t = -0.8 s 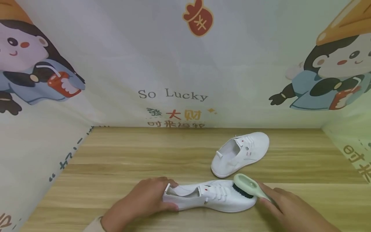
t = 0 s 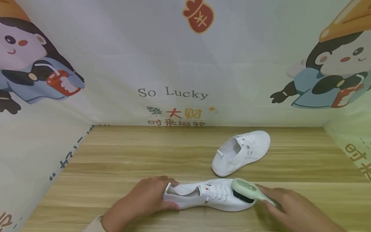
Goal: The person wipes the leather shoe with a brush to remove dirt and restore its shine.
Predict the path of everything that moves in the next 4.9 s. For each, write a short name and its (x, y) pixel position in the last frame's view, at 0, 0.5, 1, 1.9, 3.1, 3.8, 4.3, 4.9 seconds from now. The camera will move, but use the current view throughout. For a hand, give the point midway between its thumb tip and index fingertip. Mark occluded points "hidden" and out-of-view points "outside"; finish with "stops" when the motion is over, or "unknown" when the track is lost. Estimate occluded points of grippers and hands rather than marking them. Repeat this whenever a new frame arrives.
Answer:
white leather shoe: (209, 195) (210, 195) (209, 195) (209, 195) (210, 195) (211, 195) (212, 194) (213, 188)
light green shoe brush: (254, 193) (255, 188) (262, 190) (257, 188) (257, 190) (257, 190) (258, 187) (258, 182)
left hand: (175, 190) (175, 191) (175, 190) (175, 191) (174, 191) (177, 189) (178, 190) (181, 181)
right hand: (247, 189) (247, 186) (255, 188) (251, 186) (250, 188) (251, 188) (252, 185) (252, 180)

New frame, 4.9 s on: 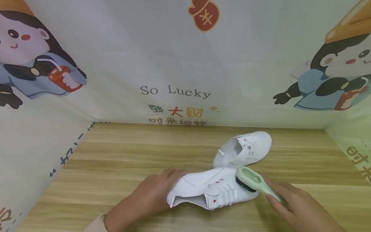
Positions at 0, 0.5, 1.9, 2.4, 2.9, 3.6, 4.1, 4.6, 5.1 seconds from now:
white leather shoe: (213, 188) (217, 196) (214, 200) stops
light green shoe brush: (259, 183) (259, 184) (226, 194) (209, 198) (238, 194) (231, 194) (207, 198) (213, 197) (238, 194)
right hand: (253, 181) (254, 181) (219, 187) (203, 190) (231, 189) (224, 188) (201, 190) (208, 190) (231, 189)

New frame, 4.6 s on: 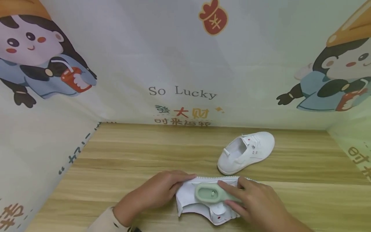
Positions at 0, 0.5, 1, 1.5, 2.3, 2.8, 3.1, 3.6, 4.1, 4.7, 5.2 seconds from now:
light green shoe brush: (219, 194) (243, 191) (253, 191) (237, 191) (211, 195) (234, 193) (245, 193) (259, 193) (246, 192) (220, 195) (221, 195)
right hand: (215, 187) (237, 186) (247, 187) (230, 186) (206, 188) (228, 187) (239, 188) (251, 189) (237, 187) (213, 188) (214, 189)

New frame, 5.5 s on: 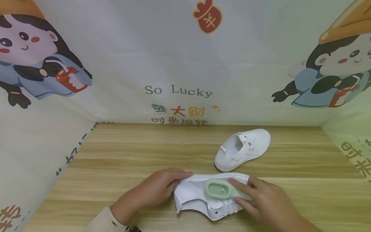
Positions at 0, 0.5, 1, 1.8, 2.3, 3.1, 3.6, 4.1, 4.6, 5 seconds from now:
light green shoe brush: (229, 190) (242, 189) (247, 188) (217, 191) (214, 192) (247, 188) (254, 187) (232, 189) (208, 191) (209, 191)
right hand: (222, 185) (235, 183) (239, 183) (211, 184) (209, 184) (242, 183) (248, 183) (225, 183) (203, 184) (205, 183)

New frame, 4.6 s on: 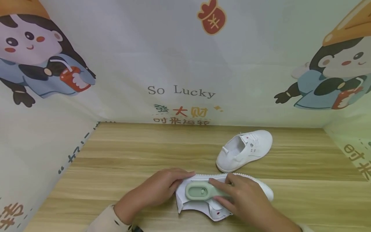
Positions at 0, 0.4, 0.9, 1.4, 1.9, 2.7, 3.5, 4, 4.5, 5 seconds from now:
white leather shoe: (220, 197) (221, 196) (221, 196) (221, 195) (221, 195) (220, 195) (220, 195) (220, 194) (222, 194) (213, 193)
light green shoe brush: (210, 191) (211, 191) (235, 189) (252, 188) (253, 188) (221, 191) (228, 190) (249, 188) (252, 185) (251, 179)
left hand: (185, 172) (185, 172) (185, 172) (185, 172) (185, 173) (185, 173) (185, 172) (185, 173) (186, 171) (176, 172)
right hand: (205, 184) (207, 184) (228, 183) (245, 183) (245, 182) (215, 183) (221, 183) (242, 184) (247, 181) (245, 175)

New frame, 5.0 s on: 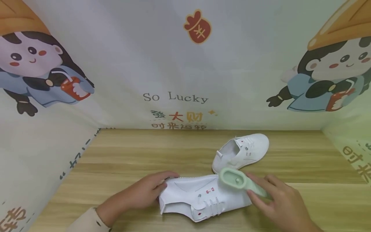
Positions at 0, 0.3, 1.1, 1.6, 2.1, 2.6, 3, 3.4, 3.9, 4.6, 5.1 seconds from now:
white leather shoe: (205, 197) (184, 190) (155, 153) (153, 149) stops
white leather shoe: (241, 153) (241, 153) (241, 153) (241, 153) (241, 153) (241, 153) (241, 153) (241, 153) (239, 156) (231, 165) (227, 179)
light green shoe brush: (243, 182) (244, 181) (247, 179) (246, 179) (243, 181) (240, 187) (238, 194) (237, 196) (236, 197) (235, 201) (232, 204)
left hand: (171, 175) (152, 174) (127, 152) (127, 148) (120, 140) (160, 135) (201, 149) (215, 154) (213, 161) (199, 171) (190, 179)
right hand: (238, 178) (238, 179) (241, 176) (241, 176) (239, 178) (235, 183) (233, 187) (232, 190) (231, 191) (230, 193) (228, 198)

